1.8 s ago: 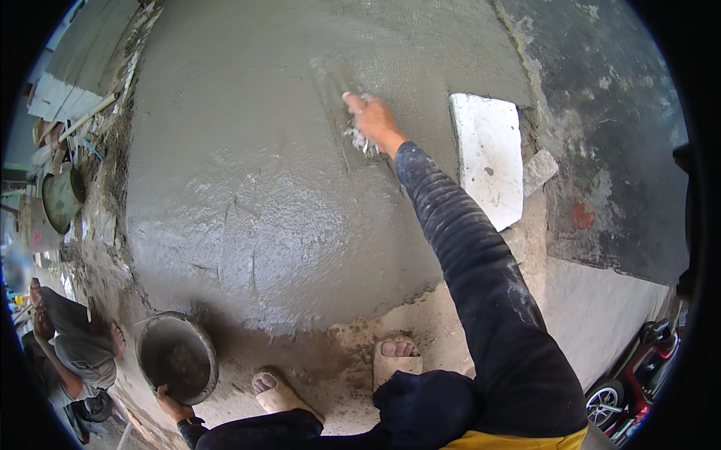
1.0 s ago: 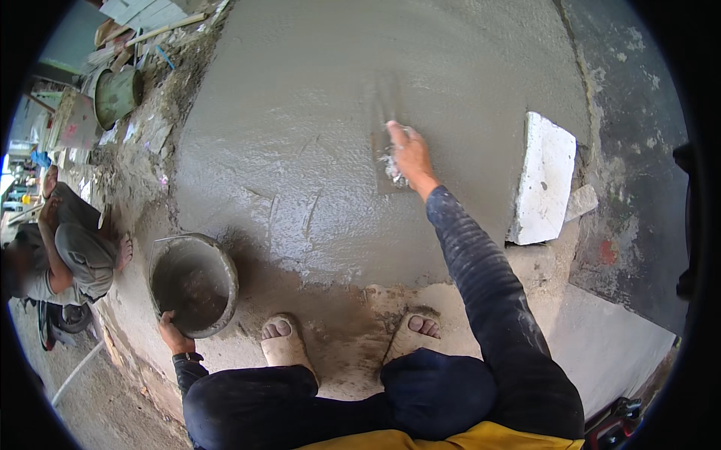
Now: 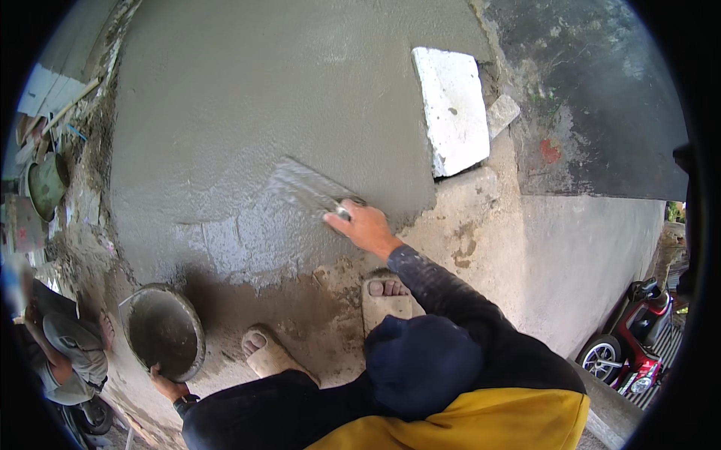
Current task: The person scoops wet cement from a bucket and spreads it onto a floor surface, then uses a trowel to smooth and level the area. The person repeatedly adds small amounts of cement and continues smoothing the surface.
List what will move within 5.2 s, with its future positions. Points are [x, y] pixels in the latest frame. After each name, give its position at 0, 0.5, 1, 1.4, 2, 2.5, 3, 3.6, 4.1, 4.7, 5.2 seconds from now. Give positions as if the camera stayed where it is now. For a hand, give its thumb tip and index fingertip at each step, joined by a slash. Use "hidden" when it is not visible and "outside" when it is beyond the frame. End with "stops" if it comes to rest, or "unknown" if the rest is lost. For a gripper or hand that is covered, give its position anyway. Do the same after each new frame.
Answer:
flat rectangular cement trowel: [323, 197] [331, 172] [260, 244] [241, 149] [201, 185] [244, 146] [233, 176] [235, 168] [240, 181] [258, 157] [206, 109]
cement-coated bucket with wire handle: [166, 333] [168, 335] [168, 343] [165, 346] stops
left hand: [155, 366]/[157, 361] [169, 367]/[171, 366] [174, 367]/[174, 365] [165, 371]/[168, 358] [169, 370]/[169, 356] [164, 379]/[159, 387] [180, 355]/[161, 347] [174, 366]/[154, 358] [148, 384]/[130, 371] [142, 372]/[125, 360] [140, 356]/[122, 344]
right hand: [332, 218]/[350, 216] [337, 179]/[338, 196] [274, 253]/[280, 230] [231, 142]/[252, 153] [213, 201]/[232, 169] [257, 168]/[274, 141] [246, 187]/[254, 154] [242, 179]/[253, 146] [247, 190]/[254, 155] [262, 165]/[276, 130] [208, 122]/[226, 80]

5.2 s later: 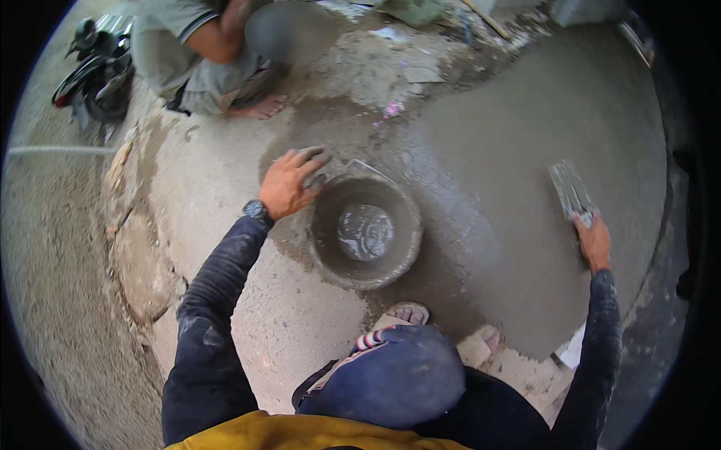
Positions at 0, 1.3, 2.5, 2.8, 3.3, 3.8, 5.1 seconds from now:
flat rectangular cement trowel: [576, 206] [470, 168] [436, 157] [481, 135] [398, 125] [400, 164] [477, 128]
cement-coated bucket with wire handle: [365, 231] [342, 166] [300, 148] [303, 142] [356, 118] [376, 115] [317, 119]
left hand: [318, 185]/[325, 157] [291, 158]/[288, 149] [256, 157]/[261, 157] [260, 147]/[268, 149] [333, 129]/[331, 115] [352, 123]/[352, 106] [271, 128]/[265, 126]
right hand: [576, 217]/[592, 213] [461, 176]/[469, 173] [439, 173]/[450, 175] [483, 139]/[495, 144] [389, 149]/[398, 141] [401, 158]/[408, 164] [481, 135]/[491, 146]

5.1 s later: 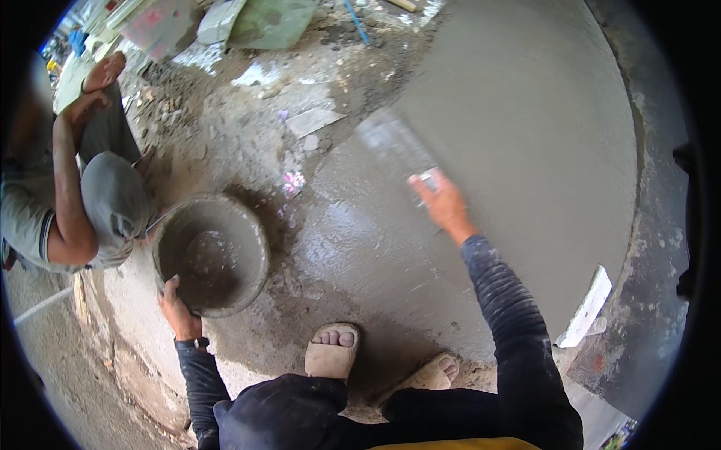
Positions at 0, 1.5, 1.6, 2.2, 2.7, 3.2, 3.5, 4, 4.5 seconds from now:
flat rectangular cement trowel: [406, 163] [422, 113] [442, 109] [504, 128] [494, 127] [490, 155] [452, 190] [433, 241] [544, 291]
cement-coated bucket with wire handle: [211, 255] [208, 259] [209, 260] [204, 262] [200, 262] [205, 255] [208, 254] [202, 242] [203, 235]
left hand: [175, 279]/[170, 271] [171, 282]/[169, 275] [171, 284]/[169, 278] [169, 286]/[172, 282] [167, 287]/[173, 283] [169, 278]/[173, 273] [173, 278]/[174, 272] [169, 262]/[177, 253] [166, 254]/[173, 250]
right hand: [414, 179]/[429, 176] [418, 104]/[415, 115] [432, 98]/[431, 109] [516, 113]/[504, 119] [500, 113]/[499, 127] [507, 154]/[490, 160] [462, 188]/[470, 189] [435, 264]/[441, 258] [551, 287]/[537, 294]

